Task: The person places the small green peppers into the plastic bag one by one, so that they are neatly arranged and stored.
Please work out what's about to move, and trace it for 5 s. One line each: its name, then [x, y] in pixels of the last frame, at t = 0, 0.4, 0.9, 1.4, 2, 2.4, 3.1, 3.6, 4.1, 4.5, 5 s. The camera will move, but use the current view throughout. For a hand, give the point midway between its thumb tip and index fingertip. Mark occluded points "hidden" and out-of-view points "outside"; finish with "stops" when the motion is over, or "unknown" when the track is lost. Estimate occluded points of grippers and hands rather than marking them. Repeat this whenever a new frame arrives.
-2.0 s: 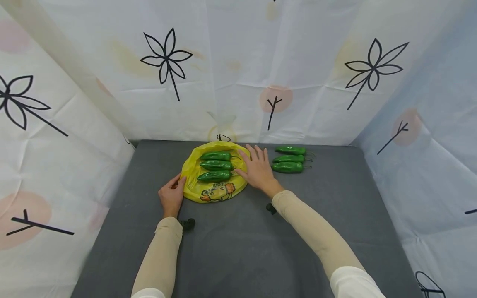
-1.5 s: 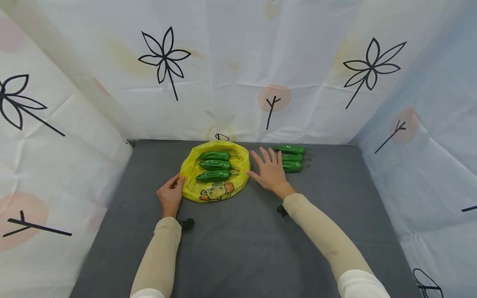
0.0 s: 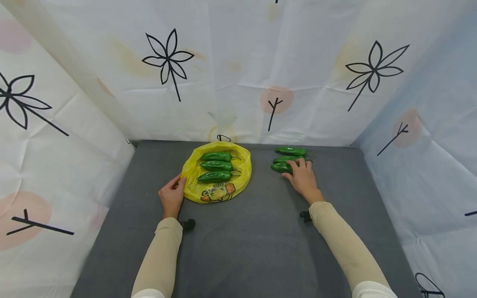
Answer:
small green pepper: [286, 167] [285, 170] [283, 170] [273, 166] [257, 165] [247, 165] [232, 170] [221, 174] [216, 178] [213, 180] [212, 180]
right hand: [285, 168] [287, 170] [284, 170] [275, 166] [259, 165] [249, 165] [235, 170] [222, 175] [218, 178] [215, 180] [212, 179]

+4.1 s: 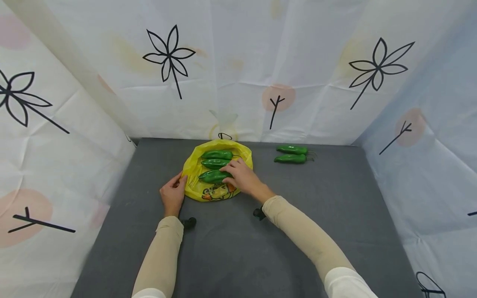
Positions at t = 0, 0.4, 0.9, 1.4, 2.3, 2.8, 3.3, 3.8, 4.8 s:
right hand: [220, 177] [216, 179] [213, 178] [213, 177] [231, 161] [248, 159] [265, 160] [281, 159] [290, 162]

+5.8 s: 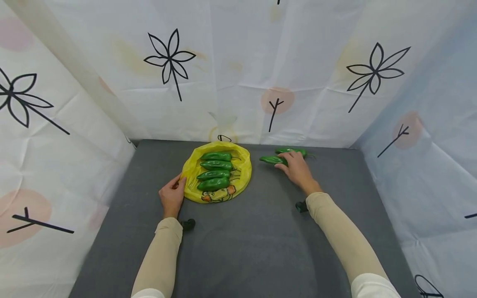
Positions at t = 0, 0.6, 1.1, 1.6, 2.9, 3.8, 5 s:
small green pepper: [276, 161] [260, 155] [243, 154] [230, 155] [213, 159] [215, 168] [215, 168]
right hand: [276, 162] [261, 157] [245, 155] [233, 157] [213, 160] [217, 153] [253, 148]

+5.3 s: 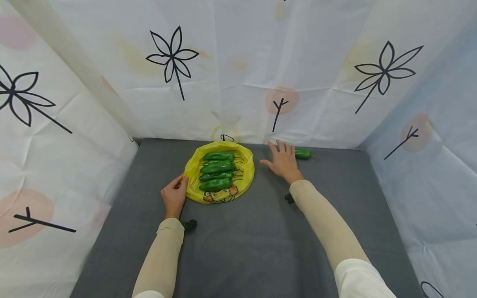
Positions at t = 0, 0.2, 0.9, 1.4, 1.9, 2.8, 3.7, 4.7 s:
small green pepper: [297, 154] [297, 154] [297, 154] [297, 154] [294, 156] [285, 157] [265, 149] [234, 159]
right hand: [264, 151] [270, 152] [286, 152] [292, 154] [294, 155] [286, 157] [267, 149] [236, 159]

